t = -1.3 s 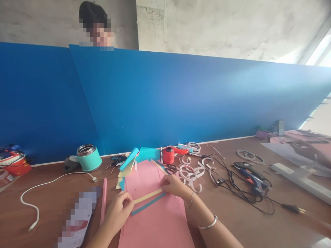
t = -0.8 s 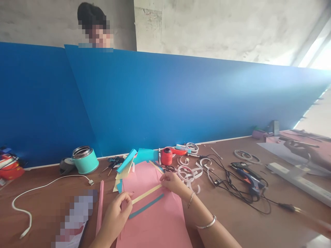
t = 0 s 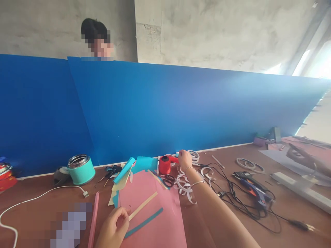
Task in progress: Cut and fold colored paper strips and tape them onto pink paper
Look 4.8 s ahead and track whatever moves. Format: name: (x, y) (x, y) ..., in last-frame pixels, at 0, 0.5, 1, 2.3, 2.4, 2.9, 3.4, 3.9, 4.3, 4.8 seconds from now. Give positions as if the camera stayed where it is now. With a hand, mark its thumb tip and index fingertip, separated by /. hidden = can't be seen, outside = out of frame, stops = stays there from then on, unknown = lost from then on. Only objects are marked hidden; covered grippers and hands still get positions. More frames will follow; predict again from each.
yellow paper strip: (143, 205) (144, 205) (145, 205) (145, 213) (145, 215) (145, 216) stops
right hand: (181, 155)/(178, 154) (175, 154)/(176, 153) (207, 149)/(213, 146) (164, 203)/(160, 204) (164, 204)/(161, 206) (166, 205)/(160, 204) (168, 205)/(161, 201) stops

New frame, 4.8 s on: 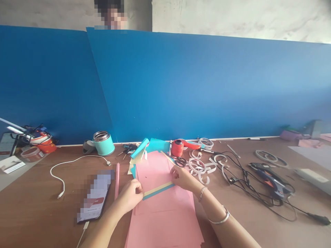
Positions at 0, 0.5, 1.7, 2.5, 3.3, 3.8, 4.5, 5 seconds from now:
yellow paper strip: (157, 189) (158, 188) (157, 188) (158, 188) (158, 188) (160, 187) (164, 186) (156, 189)
left hand: (139, 194)/(137, 195) (141, 194)/(138, 196) (139, 194)/(138, 197) (139, 194)/(138, 195) (139, 195)/(138, 196) (143, 185)/(149, 179) (156, 200)/(157, 182) (137, 177)/(138, 173)
right hand: (178, 183)/(172, 176) (178, 182)/(172, 176) (178, 183)/(172, 176) (178, 183)/(172, 176) (177, 182)/(174, 175) (175, 174)/(177, 174) (175, 175)/(179, 179) (173, 180)/(177, 181)

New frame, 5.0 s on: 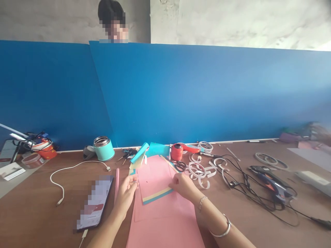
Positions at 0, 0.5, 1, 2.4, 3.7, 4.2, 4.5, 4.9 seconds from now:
yellow paper strip: (157, 194) (157, 191) (161, 215) (172, 227) hidden hidden hidden hidden
blue paper strip: (158, 198) (158, 195) (160, 219) (173, 231) hidden hidden hidden hidden
pink paper sheet: (156, 187) (155, 180) (161, 193) (162, 197) (162, 202) stops
thin white tape roll: (197, 169) (197, 169) (197, 169) hidden (168, 167) (169, 167) (183, 168) (183, 166)
left hand: (137, 182)/(138, 178) (148, 184)/(139, 180) (147, 206)/(141, 183) (162, 220)/(169, 208) (160, 174)/(164, 166) (155, 171)/(156, 173) (148, 165)/(147, 168) (147, 165)/(146, 168)
right hand: (174, 185)/(177, 186) (171, 181)/(174, 174) (178, 177)/(178, 179) unknown

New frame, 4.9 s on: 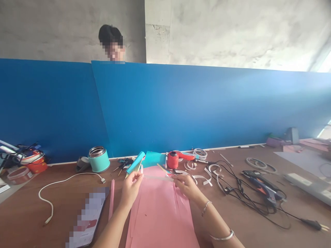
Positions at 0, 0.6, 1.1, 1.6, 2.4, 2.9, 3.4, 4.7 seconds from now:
thin white tape roll: (179, 174) (179, 173) (179, 173) (180, 173) (201, 177) stops
strip of white tape: (157, 177) (158, 178) (158, 178) (158, 178) (158, 181) (158, 180) (157, 183) (156, 186)
left hand: (143, 175)/(142, 178) (144, 176)/(143, 178) (144, 177)/(144, 178) (144, 176)/(145, 178) (148, 178)/(148, 182) (146, 178)/(145, 180) (143, 180)/(143, 184) (140, 184)/(137, 189)
right hand: (175, 180)/(172, 185) (177, 180)/(176, 188) (177, 181)/(173, 187) (177, 177)/(174, 183) (170, 187)/(164, 182) (172, 181)/(168, 176) (173, 183)/(169, 185) (175, 187)/(172, 176)

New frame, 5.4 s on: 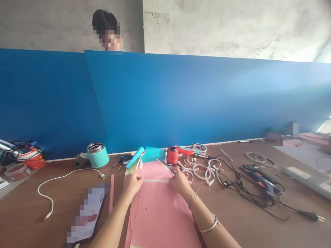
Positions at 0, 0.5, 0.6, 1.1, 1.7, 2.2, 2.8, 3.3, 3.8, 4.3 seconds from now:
left hand: (139, 180)/(138, 185) (140, 180)/(139, 185) (139, 180)/(140, 184) (140, 181)/(141, 185) (139, 185)/(141, 189) (139, 185)/(141, 189) (139, 185)/(140, 188) (138, 183)/(139, 184) (148, 184)/(154, 175) (162, 195)/(153, 179)
right hand: (175, 181)/(172, 170) (175, 182)/(172, 170) (175, 182)/(171, 170) (177, 186)/(171, 173) (178, 187)/(172, 176) (178, 187)/(172, 175) (177, 187)/(171, 175) (179, 182)/(175, 173) (173, 180)/(164, 177) (170, 188)/(165, 188)

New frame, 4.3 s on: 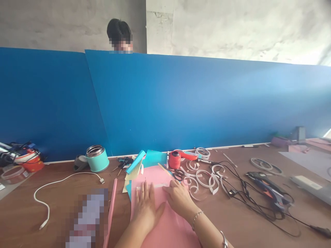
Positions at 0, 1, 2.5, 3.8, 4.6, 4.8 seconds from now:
left hand: (163, 202)/(153, 185) (161, 197)/(153, 179) (159, 189)/(162, 190) (157, 190)/(159, 195) stops
right hand: (171, 195)/(166, 194) (171, 188)/(169, 186) (164, 188)/(159, 189) (163, 192)/(157, 194) (163, 192)/(160, 199) (163, 192)/(156, 194)

